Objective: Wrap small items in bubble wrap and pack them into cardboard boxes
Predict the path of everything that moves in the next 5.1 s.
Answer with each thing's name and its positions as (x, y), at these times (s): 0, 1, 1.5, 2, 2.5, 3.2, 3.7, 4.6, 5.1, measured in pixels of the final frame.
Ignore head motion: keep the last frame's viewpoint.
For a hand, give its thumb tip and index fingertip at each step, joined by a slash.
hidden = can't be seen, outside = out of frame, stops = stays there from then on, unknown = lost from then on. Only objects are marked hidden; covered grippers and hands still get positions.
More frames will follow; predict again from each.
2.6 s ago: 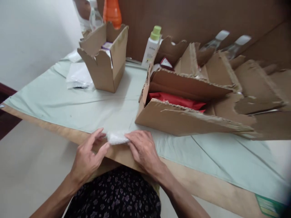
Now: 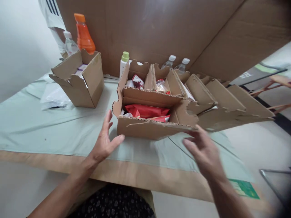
small bubble wrap roll: (127, 114) (74, 148) (83, 131) (82, 129) hidden hidden hidden hidden hidden
cardboard box with red snack bags: (152, 118) (95, 133) (83, 115) (82, 112) (77, 114) (108, 88) (107, 84) stops
cardboard box with purple tissue packs: (80, 80) (80, 80) (80, 80) (80, 80) (80, 80) (80, 80) (80, 80) (84, 138) (117, 132)
cardboard box with maroon and white packets: (136, 78) (136, 78) (136, 78) (136, 78) (134, 89) (138, 88) (137, 79) stops
left hand: (124, 133)/(113, 109) (88, 171)/(69, 151) (99, 161)/(74, 144) (92, 151)/(60, 138) (93, 142)/(55, 132) (116, 119)/(101, 99) (100, 136)/(98, 123) (59, 157)/(42, 138) (92, 145)/(85, 132)
right hand: (184, 135)/(186, 123) (121, 135)/(127, 118) (107, 112)/(111, 96) (121, 99)/(123, 82) (136, 92)/(136, 94) (134, 96)/(131, 92) (108, 90)/(100, 78) (153, 135)/(149, 122) (141, 155)/(145, 142)

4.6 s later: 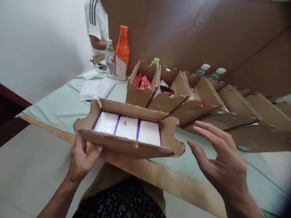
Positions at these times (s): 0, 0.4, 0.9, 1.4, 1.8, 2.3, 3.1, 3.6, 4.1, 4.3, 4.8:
cardboard box with purple tissue packs: (128, 130) (152, 128) (170, 127) (190, 126) stops
bubble wrap sheet: (97, 89) (97, 89) (97, 89) (112, 102) (111, 113) (106, 116) (153, 160) (167, 174) (158, 172) (161, 172) (160, 171)
left hand: (100, 142)/(88, 124) (126, 138)/(119, 126) (115, 107)/(114, 99) (102, 118)/(108, 116) (97, 121)/(92, 113) (94, 115)/(93, 117) (143, 207)/(144, 204) (151, 189)/(156, 193) (148, 185)/(154, 164) (153, 177)/(154, 158) (129, 190)/(144, 171)
right hand: (190, 141)/(190, 127) (169, 158)/(173, 146) unknown

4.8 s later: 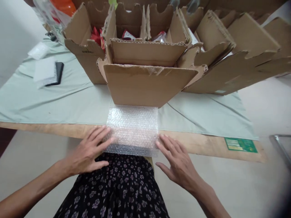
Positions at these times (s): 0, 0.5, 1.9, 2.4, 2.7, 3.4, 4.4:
bubble wrap sheet: (133, 130) (133, 134) (107, 117) (98, 109) (103, 117) stops
left hand: (110, 153)/(117, 135) (109, 134)/(111, 134) (108, 139)/(114, 133) (98, 123)/(101, 118) (101, 137)/(105, 134) (98, 126)/(100, 127) (100, 116)/(103, 113)
right hand: (157, 154)/(153, 139) (156, 138)/(154, 137) (122, 127)/(121, 117) (117, 125)/(107, 120) (120, 130)/(109, 118) (118, 126)/(113, 118) (110, 128)/(108, 119)

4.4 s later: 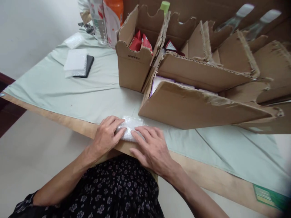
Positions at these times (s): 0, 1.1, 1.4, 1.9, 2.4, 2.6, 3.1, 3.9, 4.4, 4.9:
bubble wrap sheet: (130, 129) (222, 142) (202, 157) (163, 145) (151, 138) (156, 137) (151, 140) (206, 82) (212, 85) (219, 88)
left hand: (124, 126)/(126, 122) (163, 147)/(176, 139) (154, 146)/(145, 146) (138, 132)/(135, 127) (125, 127)/(120, 110) (135, 138)/(139, 123) (125, 135)/(121, 130) (165, 76)/(161, 77) unknown
right hand: (133, 142)/(131, 131) (182, 156)/(175, 144) (180, 184)/(178, 149) (180, 150)/(184, 146) (172, 140)/(167, 132) (165, 142)/(158, 133) (167, 138)/(167, 133) (241, 93)/(241, 98) unknown

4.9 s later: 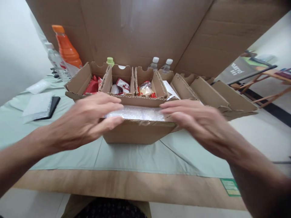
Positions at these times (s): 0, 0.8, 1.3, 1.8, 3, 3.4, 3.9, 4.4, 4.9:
cardboard box with red snack bags: (90, 82) (90, 82) (90, 82) (90, 82) (90, 82) (84, 93) (76, 91) stops
cardboard box with purple tissue packs: (136, 121) (70, 132) (4, 138) (33, 118) (41, 85) stops
bubble wrap sheet: (139, 113) (61, 131) outside (22, 113) (39, 81) stops
cardboard box with maroon and white packets: (121, 82) (121, 82) (121, 82) (121, 82) (121, 82) (121, 82) (121, 82) (113, 92) (102, 91)
cardboard box with yellow and red snacks: (149, 85) (149, 85) (149, 85) (149, 85) (149, 85) (149, 85) (149, 85) (149, 85) (148, 94)
left hand: (120, 121)/(119, 115) (52, 164)/(37, 146) unknown
right hand: (167, 119)/(166, 116) (108, 154)/(115, 136) (62, 119)/(62, 98) (78, 135)/(75, 120) (104, 124)/(106, 113) (96, 124)/(99, 110) (99, 126)/(99, 114) (120, 126)/(123, 113) (144, 125)/(146, 114)

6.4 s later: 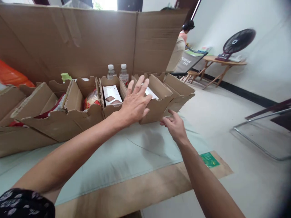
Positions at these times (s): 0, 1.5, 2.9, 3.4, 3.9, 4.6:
cardboard box with white carton: (152, 99) (137, 99) (136, 95) stops
plain cardboard box: (176, 94) (159, 95) (142, 113) (142, 113) (142, 113) (160, 99)
left hand: (144, 109)/(149, 101) (134, 103)/(134, 104) unknown
right hand: (162, 118)/(164, 111) (168, 94)/(172, 84) (60, 146)/(54, 135) (44, 145)/(42, 132) (70, 149)/(67, 138) (157, 96)/(154, 92)

